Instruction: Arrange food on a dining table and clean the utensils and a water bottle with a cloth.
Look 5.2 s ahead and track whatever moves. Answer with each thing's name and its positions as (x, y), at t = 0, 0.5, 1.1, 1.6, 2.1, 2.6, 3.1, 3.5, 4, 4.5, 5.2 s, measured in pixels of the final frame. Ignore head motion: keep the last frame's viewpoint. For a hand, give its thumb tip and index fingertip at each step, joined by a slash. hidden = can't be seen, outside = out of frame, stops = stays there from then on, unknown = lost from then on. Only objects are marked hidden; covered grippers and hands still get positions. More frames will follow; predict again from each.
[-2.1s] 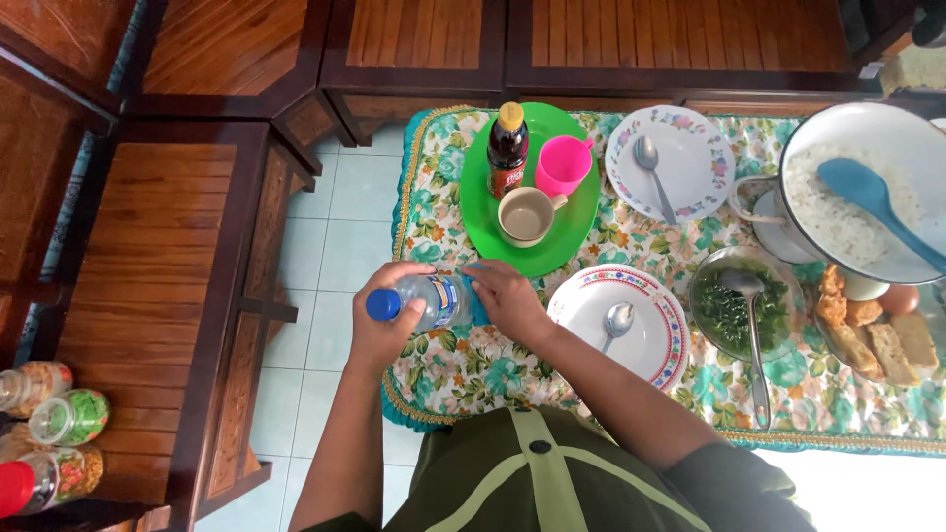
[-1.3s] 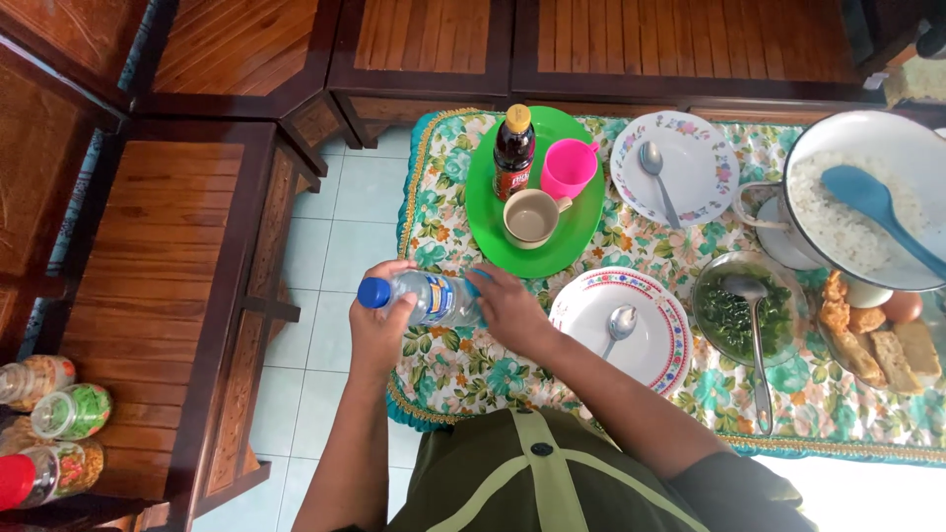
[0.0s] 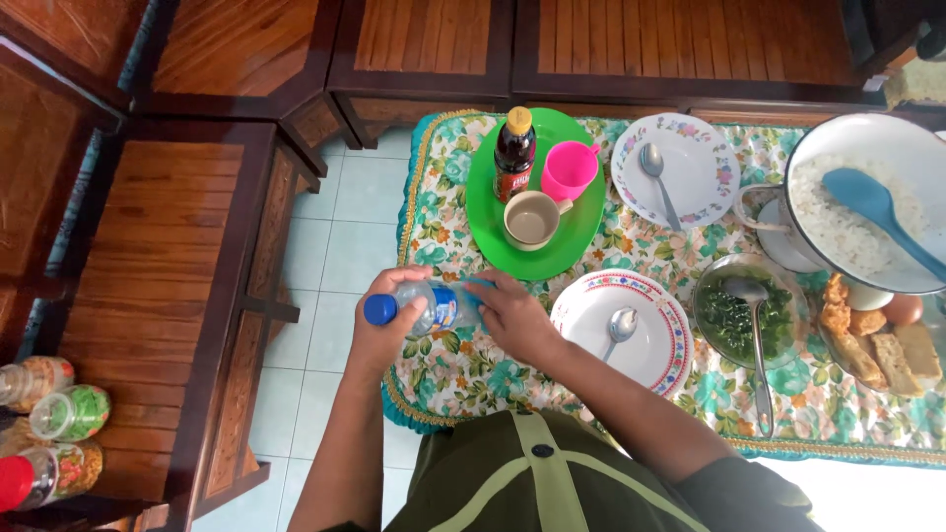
clear plastic water bottle with blue cap: (433, 306) (423, 287) (442, 295) (441, 287) (447, 290) (443, 285) (438, 283) (440, 288) (443, 293) (445, 292) (422, 286)
small blue cloth: (477, 293) (482, 293) (479, 301) (476, 297) (481, 297) (481, 302) (480, 294) (480, 294) (477, 298) (481, 309) (462, 303)
left hand: (419, 297)/(419, 272) (417, 293)/(395, 273) (457, 314)/(433, 273) (458, 311)/(438, 271) (463, 321)/(446, 269) (466, 310)/(444, 270) (458, 305)/(443, 270) (458, 313)/(446, 278) (465, 312)/(449, 273) (456, 312)/(436, 263) (445, 310)/(420, 275)

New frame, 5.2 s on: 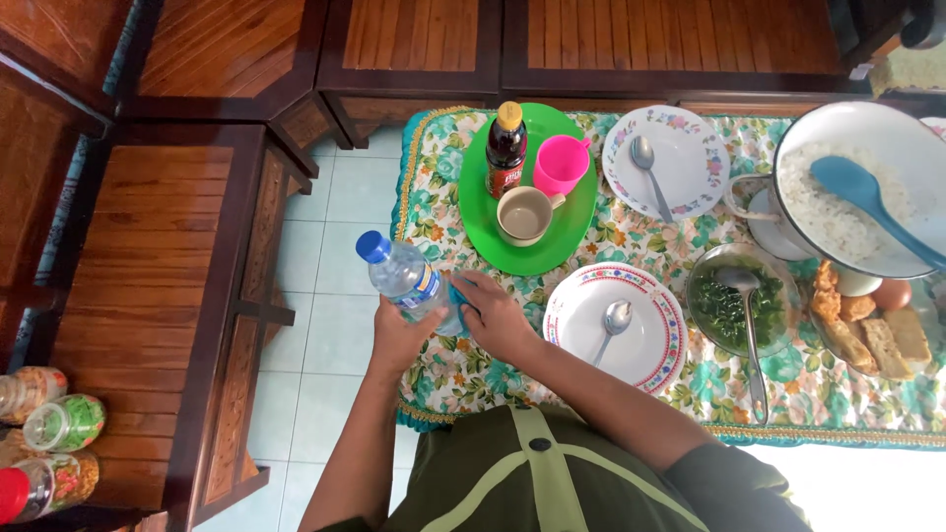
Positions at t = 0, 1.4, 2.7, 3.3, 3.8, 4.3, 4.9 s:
clear plastic water bottle with blue cap: (418, 287) (410, 309) (422, 294) (414, 302) stops
small blue cloth: (458, 303) (468, 303) (478, 282) (458, 296) (473, 300) stops
left hand: (442, 310)/(417, 275) (383, 297)/(375, 271) (392, 281)/(351, 257) (381, 289)/(357, 273) (373, 280)/(354, 269) (378, 277)/(359, 265) (375, 280)/(359, 263)
right hand: (467, 311)/(454, 280) (479, 318)/(463, 289) (484, 303)/(468, 275) (477, 312)/(460, 283) (485, 320)/(467, 290) (485, 322)/(468, 290) (487, 311)/(469, 283)

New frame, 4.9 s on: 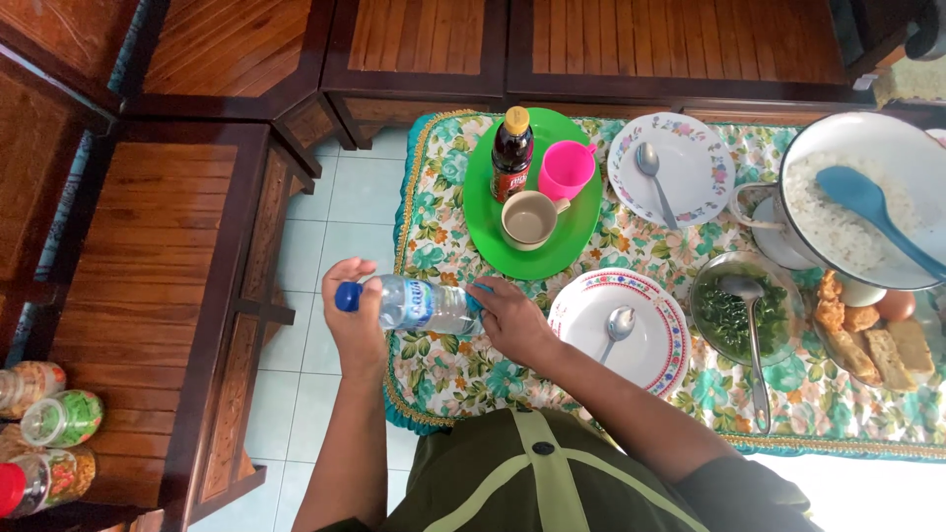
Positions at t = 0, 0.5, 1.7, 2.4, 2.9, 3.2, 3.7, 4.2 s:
left hand: (375, 284)/(359, 267) (364, 279)/(349, 280) (374, 270)/(366, 269) (388, 281)/(382, 286) (375, 275)/(365, 276) (388, 282)/(376, 283) (404, 292)/(393, 286) (368, 267)/(354, 269)

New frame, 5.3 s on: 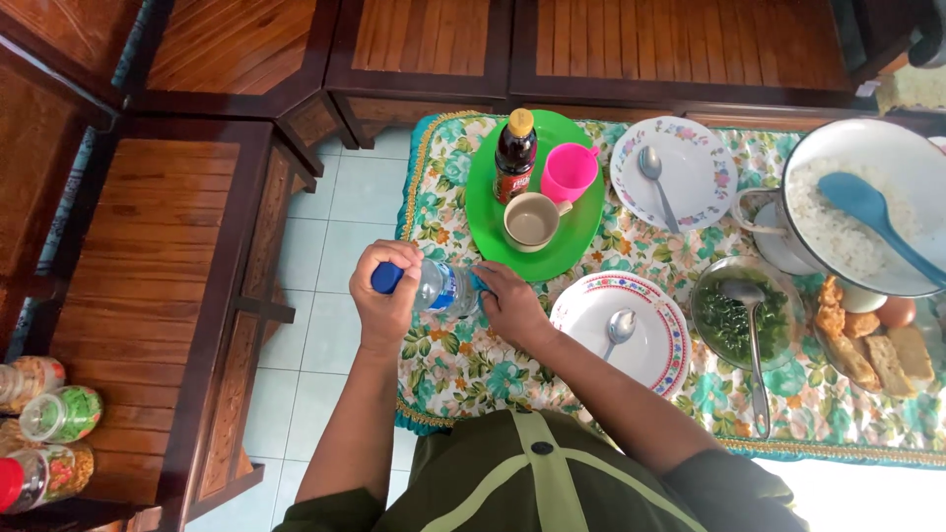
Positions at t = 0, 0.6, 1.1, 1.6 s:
small blue cloth: (477, 284) (465, 282) (471, 265) (453, 282)
left hand: (417, 267)/(403, 265) (407, 281)/(404, 280) (386, 271)/(407, 243) (418, 260)/(429, 236)
right hand: (485, 297)/(473, 269) (478, 295)/(461, 268) (485, 286)/(464, 261) (471, 298)/(446, 262)

